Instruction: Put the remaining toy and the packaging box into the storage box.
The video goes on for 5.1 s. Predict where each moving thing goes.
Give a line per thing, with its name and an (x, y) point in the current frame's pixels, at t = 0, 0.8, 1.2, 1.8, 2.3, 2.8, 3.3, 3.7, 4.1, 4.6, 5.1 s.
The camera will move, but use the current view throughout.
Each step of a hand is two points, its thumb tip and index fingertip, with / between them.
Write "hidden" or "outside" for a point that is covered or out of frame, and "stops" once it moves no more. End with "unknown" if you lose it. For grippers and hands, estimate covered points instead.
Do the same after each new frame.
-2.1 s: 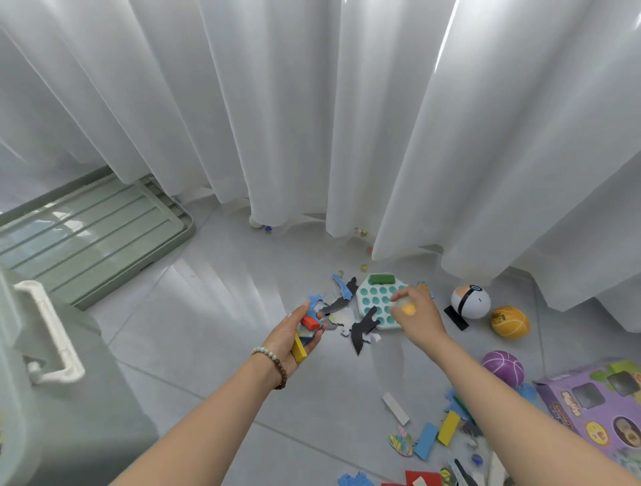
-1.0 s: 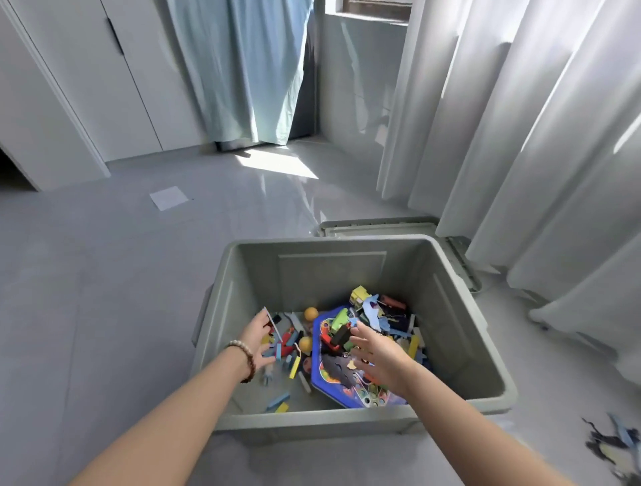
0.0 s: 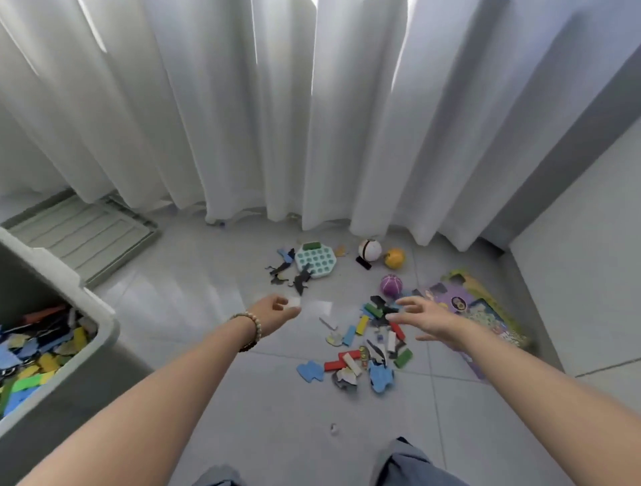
bunch of blue and patterned puzzle pieces: (380, 376) (378, 369) (383, 353) (312, 368) (303, 377) (309, 369) (301, 377) (317, 365) (327, 361) (328, 368) (329, 367)
pair of red blocks: (342, 361) (342, 361) (342, 361) (342, 361) (342, 361) (342, 361) (338, 354) (311, 358) (314, 363) (313, 371) (314, 370)
pair of white blocks: (391, 341) (391, 341) (391, 341) (391, 341) (391, 341) (391, 341) (391, 341) (391, 341) (391, 341) (386, 340) (390, 324)
left hand: (300, 306)/(287, 302) (355, 381)/(340, 344) (340, 335)/(333, 339) (309, 341)/(317, 340) (298, 349)/(309, 353) (309, 342)/(314, 344) (300, 352)/(305, 355) (309, 327)/(321, 336) (322, 336)/(330, 340) (324, 343)/(331, 347) (324, 341)/(332, 345)
right hand: (386, 317)/(393, 305) (368, 373)/(381, 343) (380, 348)/(383, 346) (342, 382)/(349, 355) (339, 372)/(346, 366) (342, 351)/(347, 341) (334, 354)/(341, 344) (320, 344)/(327, 338) (376, 354)/(396, 334) (377, 346)/(391, 343) (387, 323)/(382, 324)

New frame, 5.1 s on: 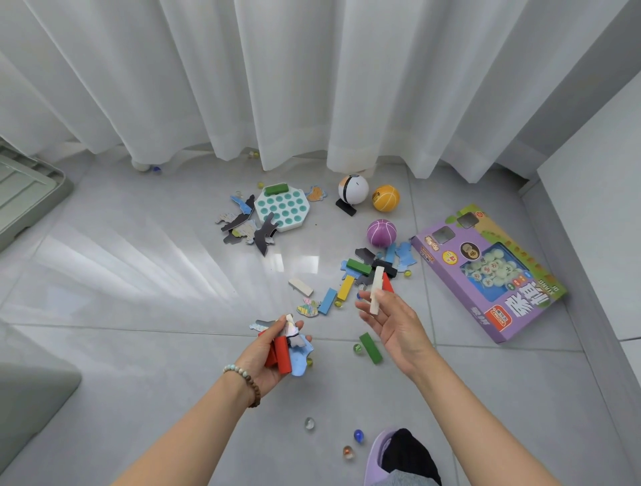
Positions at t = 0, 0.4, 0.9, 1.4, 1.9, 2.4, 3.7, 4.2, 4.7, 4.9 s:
bunch of blue and patterned puzzle pieces: (296, 351) (301, 351) (303, 352) (300, 352) (300, 350) (298, 350) outside hidden hidden hidden
pair of red blocks: (278, 355) (284, 355) (285, 356) (282, 356) (283, 354) (279, 354) outside hidden hidden hidden
pair of white blocks: (377, 290) (387, 298) (391, 336) (408, 317) (430, 315) (407, 321) hidden hidden hidden hidden
green block: (371, 349) (371, 349) (370, 347) (374, 314) (422, 321) (402, 329) hidden hidden hidden hidden
left hand: (289, 317)/(301, 320) (295, 317)/(306, 324) (297, 319)/(307, 324) (294, 319)/(303, 321) (295, 316)/(307, 324) (291, 316)/(302, 320) outside outside (132, 327)/(136, 313) (202, 349)/(196, 333)
right hand: (372, 289)/(367, 290) (371, 267)/(375, 283) (363, 343)/(374, 343) (372, 309)/(377, 318) (397, 305)/(411, 318) (382, 329)/(393, 335) outside outside (281, 327)/(289, 310) (318, 357)/(322, 340)

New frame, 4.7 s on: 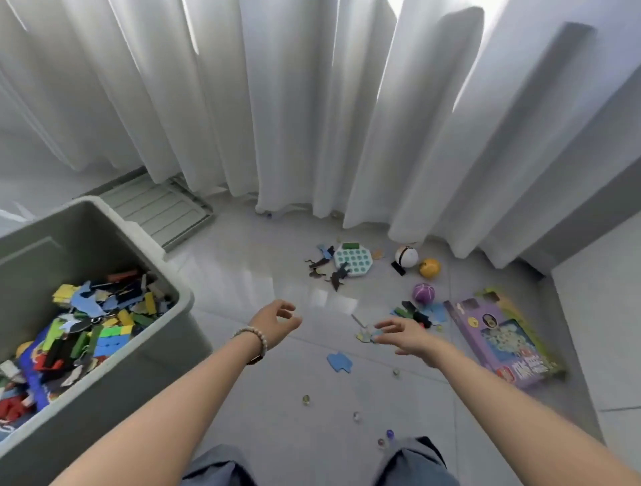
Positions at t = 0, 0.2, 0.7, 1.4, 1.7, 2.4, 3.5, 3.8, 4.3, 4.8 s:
handful of glass marbles: (306, 400) (306, 400) (306, 400) (352, 410) (354, 412) (365, 409) (405, 400) (366, 364) (365, 346) (373, 322)
left hand: (300, 316)/(295, 310) (316, 341)/(309, 331) (322, 405)/(316, 387) (359, 417)/(357, 401) (360, 416)/(363, 404) (367, 400)/(376, 403) (399, 382)/(412, 391) (368, 347)/(376, 357) (363, 330)/(374, 339) (372, 306)/(380, 316)
right hand: (371, 336)/(373, 329) (382, 363)/(383, 355) (378, 435)/(381, 418) (380, 417)/(382, 415) (382, 412)/(384, 409) (411, 391)/(408, 399) (432, 376)/(413, 375) (411, 362)/(410, 359) (391, 342)/(394, 341) (414, 339)/(418, 326)

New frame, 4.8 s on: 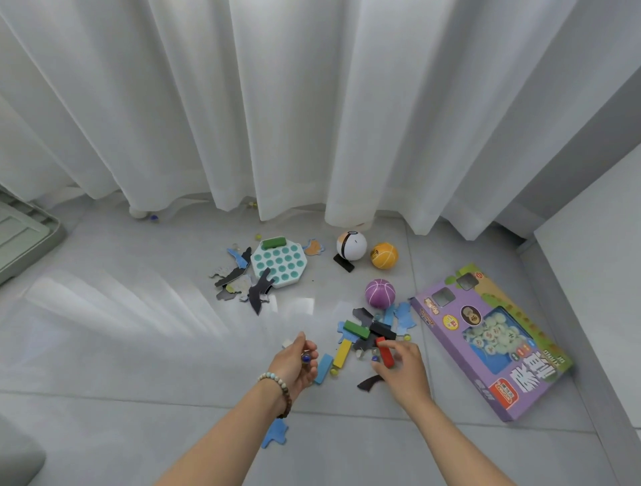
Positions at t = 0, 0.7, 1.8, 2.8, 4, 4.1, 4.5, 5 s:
handful of glass marbles: (306, 358) (313, 378) (310, 390) (298, 396) (281, 405) (285, 394) (264, 388) (280, 390)
yellow block: (342, 353) (342, 353) (342, 353) (342, 353) (342, 353) (338, 352) (325, 351) (392, 345)
blue block: (324, 369) (324, 369) (324, 369) (324, 369) (324, 369) (324, 369) (319, 360) (384, 350)
left hand: (303, 331)/(314, 348) (313, 350)/(324, 364) (309, 365)/(326, 373) (297, 367)/(310, 380) (280, 371)/(298, 380) (282, 364)/(294, 377) (267, 358)/(270, 379) (282, 361)/(286, 380)
right hand: (372, 364)/(374, 344) (367, 361)/(371, 353) (350, 382)/(347, 368) (334, 372)/(328, 368) (283, 394)/(283, 389) (298, 370)/(300, 367) (313, 359)/(328, 337) (378, 348)/(396, 337)

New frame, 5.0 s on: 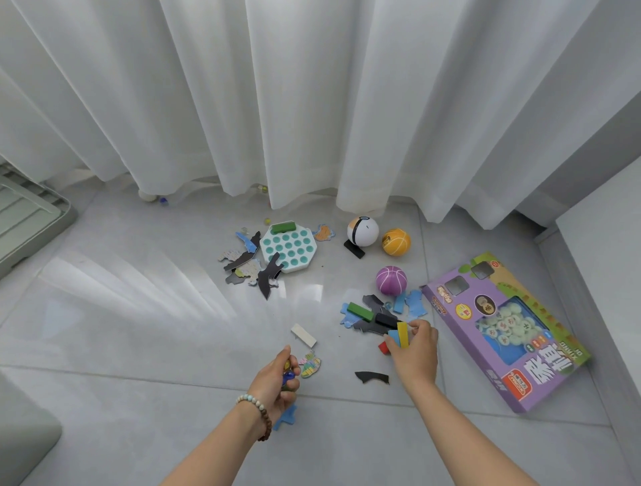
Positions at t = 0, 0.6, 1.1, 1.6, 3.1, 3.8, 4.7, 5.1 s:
handful of glass marbles: (288, 375) (293, 377) (302, 369) (285, 345) hidden hidden hidden hidden
yellow block: (403, 334) (413, 338) (409, 325) (385, 313) hidden hidden hidden hidden
blue block: (394, 338) (402, 342) (406, 331) (383, 319) hidden hidden hidden hidden
black block: (387, 321) (387, 321) (387, 320) (373, 309) hidden hidden hidden hidden
bunch of black and blue puzzle pieces: (253, 265) (253, 265) (253, 265) (253, 265) (253, 265) (253, 265) (263, 269) (260, 282)
left hand: (290, 347)/(294, 365) (296, 350)/(299, 369) (305, 339)/(310, 361) (288, 312)/(291, 336) outside (126, 240)/(128, 234) (235, 260)/(242, 259) (240, 282)/(232, 281)
right hand: (388, 336)/(407, 325) (396, 338)/(403, 328) (383, 322)/(392, 319) (360, 309)/(364, 314) outside (287, 223)/(302, 217) (262, 274)/(270, 287) (262, 281)/(274, 290)

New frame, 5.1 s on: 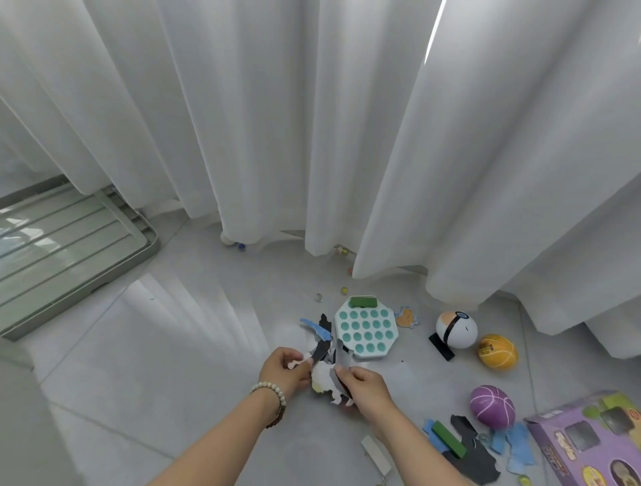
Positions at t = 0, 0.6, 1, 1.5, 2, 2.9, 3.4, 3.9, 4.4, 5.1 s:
bunch of black and blue puzzle pieces: (327, 361) (322, 377) (279, 319) outside hidden hidden hidden hidden hidden hidden
long dark puzzle piece: hidden hidden hidden hidden hidden (340, 349) (352, 378) (377, 409) (397, 416) (395, 407)
green block: (449, 439) (449, 439) (449, 439) (449, 439) (449, 439) (449, 439) (449, 439) (445, 440) (429, 451) (451, 451)
left hand: (309, 362)/(301, 360) (314, 396)/(312, 377) (260, 337)/(259, 313) outside outside (343, 370)/(338, 344) (358, 422)/(350, 384) (380, 431)/(350, 394) (380, 434)/(371, 406) (380, 414)/(376, 419)
right hand: (334, 368)/(349, 387) (331, 380)/(326, 387) (285, 331)/(280, 328) outside outside (406, 387)/(396, 377) (463, 413)/(452, 397) (441, 456)/(448, 422) (424, 459)/(441, 431) (440, 457)/(458, 449)

